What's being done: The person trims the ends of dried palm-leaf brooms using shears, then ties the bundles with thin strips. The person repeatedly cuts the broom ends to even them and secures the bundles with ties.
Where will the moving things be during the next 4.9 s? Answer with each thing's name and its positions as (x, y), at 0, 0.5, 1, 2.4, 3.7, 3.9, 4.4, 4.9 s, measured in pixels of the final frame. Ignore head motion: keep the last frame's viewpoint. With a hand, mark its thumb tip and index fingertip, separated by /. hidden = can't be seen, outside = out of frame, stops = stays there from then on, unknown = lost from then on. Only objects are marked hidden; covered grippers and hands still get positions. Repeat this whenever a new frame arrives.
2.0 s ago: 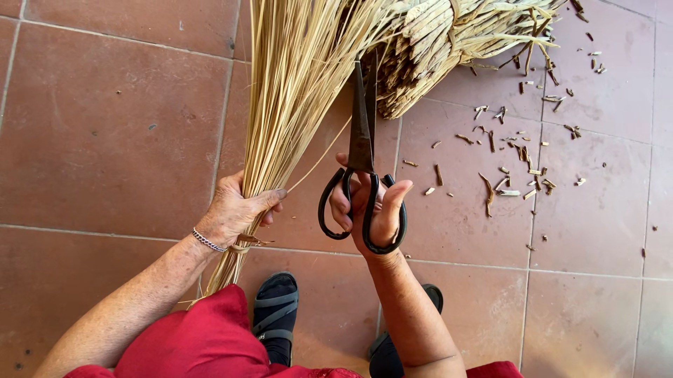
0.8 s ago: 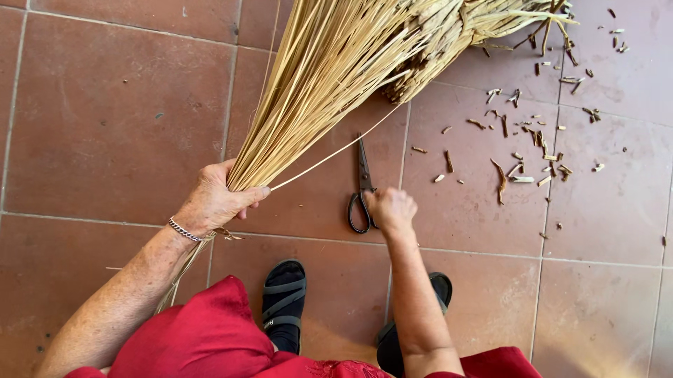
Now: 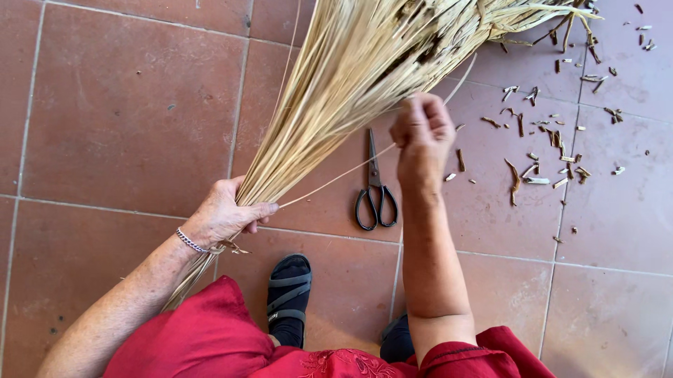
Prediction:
tied bundle of thin pale palm strips: (310, 121) (275, 125) (287, 128) (280, 140) (291, 131) (293, 130) (282, 132) (274, 129)
left hand: (273, 206)/(268, 198) (260, 201)/(256, 195) (265, 206)/(260, 197) (243, 176)/(259, 187) (269, 204)/(271, 194) (269, 206)/(269, 199) (268, 205)/(267, 197) (264, 200)/(262, 192)
right hand: (411, 101)/(408, 107) (542, 108)/(540, 113) (340, 125)/(351, 112) (290, 159)/(292, 146) (305, 169)/(303, 152) (304, 170)/(302, 149) (362, 137)/(371, 122) (351, 142)/(349, 149)

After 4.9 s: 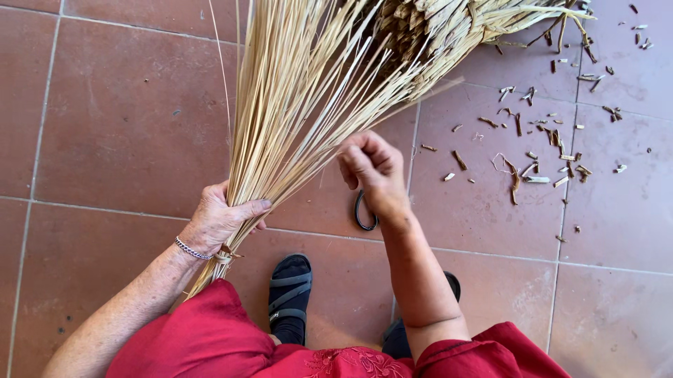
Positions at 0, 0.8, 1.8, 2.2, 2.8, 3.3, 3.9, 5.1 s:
tied bundle of thin pale palm strips: (276, 131) (261, 134) (266, 126) (275, 126) (262, 125) (241, 126) (252, 131) (268, 134)
left hand: (265, 202)/(264, 195) (256, 202)/(253, 196) (253, 197)/(256, 197) (257, 201)/(257, 200) (253, 206)/(254, 202) (243, 201)/(244, 201) (251, 198)/(257, 194) (219, 176)/(231, 179)
right hand: (350, 145)/(349, 152) (380, 131)/(399, 107) (338, 148)/(335, 140) (354, 135)/(348, 127) (335, 131)/(337, 138) (329, 132)/(327, 136) (300, 142)/(301, 145) (293, 157)/(295, 141)

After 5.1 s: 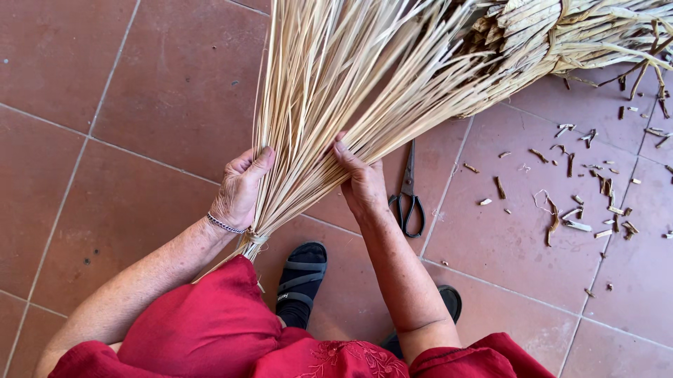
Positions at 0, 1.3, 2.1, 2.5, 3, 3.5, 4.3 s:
tied bundle of thin pale palm strips: (321, 121) (314, 127) (310, 112) (306, 111) (308, 108) (299, 110) (260, 116)
left hand: (267, 152)/(277, 157) (260, 146)/(270, 157) (274, 153)/(281, 159) (275, 157)/(286, 161) (277, 156)/(285, 154) (281, 172)/(274, 140) (275, 167)/(281, 164)
right hand: (341, 148)/(344, 132) (340, 144)/(348, 132) (321, 147)/(318, 137) (316, 134)/(316, 127) (311, 147)/(313, 140) (316, 163)/(323, 151) (324, 160)/(329, 162)

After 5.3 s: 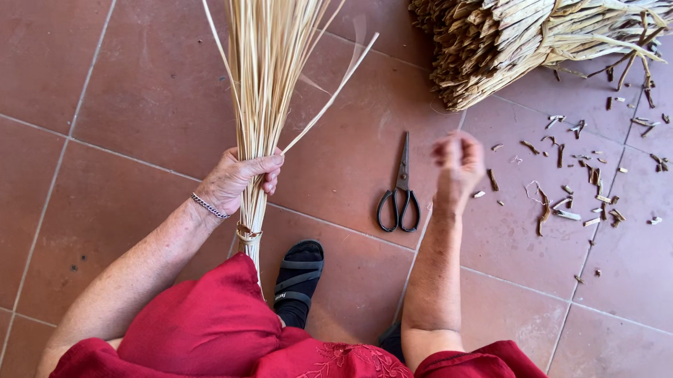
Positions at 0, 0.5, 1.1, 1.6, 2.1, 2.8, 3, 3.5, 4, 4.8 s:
tied bundle of thin pale palm strips: (261, 110) (244, 99) (228, 99) (230, 107) (232, 108) (235, 105) (234, 103) (242, 102) (245, 102) (252, 93)
large black shears: (402, 186) (404, 192) (389, 176) (331, 204) (328, 200) (353, 181) (369, 170) (365, 173) (312, 194) (347, 184)
left hand: (278, 159)/(280, 159) (268, 143)/(268, 138) (258, 143)/(257, 141) (260, 147)/(261, 140) (260, 149)/(262, 142) (262, 149)/(264, 144) (261, 150)/(263, 144) (255, 156)/(268, 138) (260, 151)/(266, 143) (254, 131)/(271, 129)
right hand: (447, 142)/(450, 138) (398, 219)/(411, 202) (424, 196)/(366, 171) (388, 215)/(306, 206) (385, 205)/(303, 201) (362, 191)/(340, 175) (354, 177)/(368, 162) (352, 184)/(364, 167) (326, 218)/(302, 180) (341, 203)/(346, 164)

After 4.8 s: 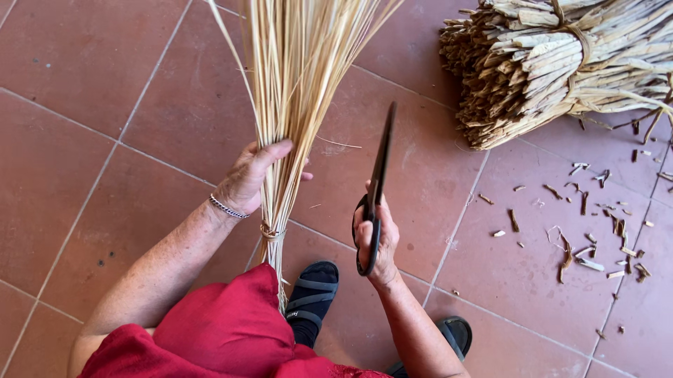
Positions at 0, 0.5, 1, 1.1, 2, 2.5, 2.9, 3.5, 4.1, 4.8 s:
tied bundle of thin pale palm strips: (289, 110) (301, 111) (299, 115) (296, 114) (311, 112) (308, 115) (311, 117) (319, 107) (321, 105) (325, 107)
large black shears: (373, 197) (339, 204) (341, 209) (343, 209) (346, 198) (328, 203) (339, 200) (351, 178) (350, 168) (372, 178)
left hand: (288, 144)/(302, 143) (279, 137)/(290, 146) (284, 143)/(289, 138) (285, 143)/(288, 137) (283, 140)/(295, 149) (303, 152)/(303, 142) (293, 142)/(307, 142) (313, 157)/(313, 146) (315, 158)/(315, 149) (313, 158)/(314, 143)
right hand: (362, 217)/(368, 181) (358, 214)/(327, 199) (355, 226)/(330, 199) (353, 233)/(330, 200) (372, 207)/(332, 188) (352, 223)/(319, 193) (369, 212)/(325, 190) (389, 199)/(334, 165) (387, 179)/(329, 159) (392, 199)/(356, 165)

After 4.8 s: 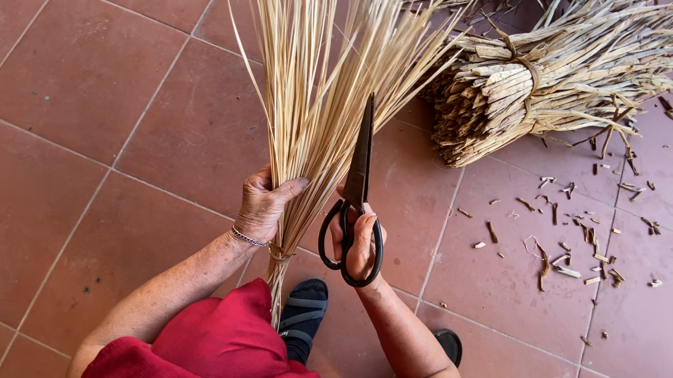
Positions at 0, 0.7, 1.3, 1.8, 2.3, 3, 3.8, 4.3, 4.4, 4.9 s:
tied bundle of thin pale palm strips: (312, 136) (306, 139) (295, 142) (253, 136) (247, 140) (258, 132) (283, 131) (287, 128) stops
large black shears: (355, 197) (282, 259) (354, 220) (370, 205) (317, 231) (325, 218) (321, 210) stops
left hand: (302, 182)/(302, 169) (300, 179)/(297, 162) (283, 181)/(298, 158) (273, 157)/(272, 150) (270, 154)/(262, 146) (260, 145)/(275, 153) (272, 155)/(278, 157) (268, 153)/(274, 161) (268, 154)/(274, 161) (268, 154)/(282, 152)
right hand: (374, 215)/(341, 187) (297, 295)/(283, 248) (383, 243)/(334, 218) (404, 215)/(353, 201) (327, 249)/(312, 219) (327, 234)/(319, 204) (336, 218)/(310, 202) (340, 220)/(312, 202) (339, 220)/(312, 202) (335, 225)/(310, 200)

